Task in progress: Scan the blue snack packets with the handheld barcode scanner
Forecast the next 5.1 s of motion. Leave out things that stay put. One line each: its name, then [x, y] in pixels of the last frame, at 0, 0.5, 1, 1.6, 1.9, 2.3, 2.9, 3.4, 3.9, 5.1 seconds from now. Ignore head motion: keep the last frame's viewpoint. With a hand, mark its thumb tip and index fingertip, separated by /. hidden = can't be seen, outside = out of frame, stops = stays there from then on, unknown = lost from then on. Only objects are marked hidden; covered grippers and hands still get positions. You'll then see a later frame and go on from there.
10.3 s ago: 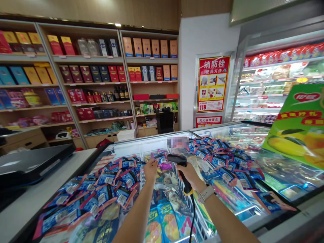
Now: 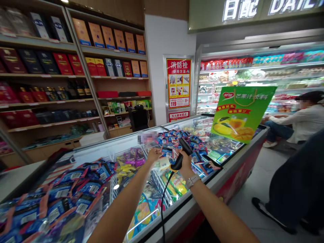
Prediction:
black and yellow handheld barcode scanner: [181, 154] [140, 163] [142, 168] [120, 176] [76, 201] [88, 194] [188, 150] [188, 150] [154, 157] [140, 165]
blue snack packet with pink edges: [167, 153] [124, 166] [124, 167] [106, 172] [61, 192] [64, 193] hidden hidden hidden hidden
blue snack packet with pink edges: hidden hidden hidden hidden hidden hidden hidden [181, 151] hidden [124, 164]
left hand: [165, 153]/[162, 152] [122, 168]/[118, 167] [121, 169]/[117, 167] [96, 171]/[99, 167] [48, 197]/[55, 189] [56, 187]/[61, 179] [167, 150]/[168, 148] [180, 147]/[177, 150] unknown
right hand: [179, 150]/[179, 151] [136, 163]/[138, 167] [140, 171]/[141, 174] [117, 171]/[117, 171] [70, 196]/[70, 197] [83, 189]/[83, 190] [187, 146]/[188, 146] [187, 146]/[188, 146] [151, 154]/[152, 155] [136, 161]/[137, 161]

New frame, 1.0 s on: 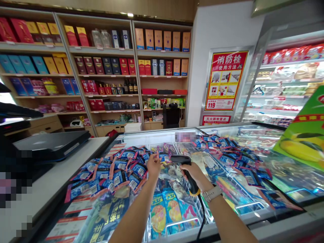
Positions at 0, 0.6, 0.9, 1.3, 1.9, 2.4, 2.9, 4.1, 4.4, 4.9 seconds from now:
black and yellow handheld barcode scanner: [184, 165] [165, 166] [132, 173] [140, 171] [240, 161] [240, 162] [195, 157] [181, 161] [154, 162] [194, 160]
blue snack packet with pink edges: [164, 158] [151, 158] [122, 163] [125, 164] hidden hidden hidden hidden hidden hidden
blue snack packet with pink edges: hidden hidden hidden hidden hidden [226, 160] hidden [165, 155] [141, 159] hidden
left hand: [161, 158]/[158, 156] [145, 154]/[147, 152] [115, 163]/[119, 159] [121, 158]/[123, 152] [209, 154]/[210, 152] [225, 155]/[220, 157] unknown
right hand: [181, 167]/[182, 170] [162, 160]/[162, 160] [129, 168]/[128, 169] [136, 166]/[137, 167] [240, 156]/[241, 157] [239, 157]/[240, 157] [192, 153]/[193, 155] [179, 156]/[179, 156] [154, 156]/[153, 158] [191, 155]/[191, 154]

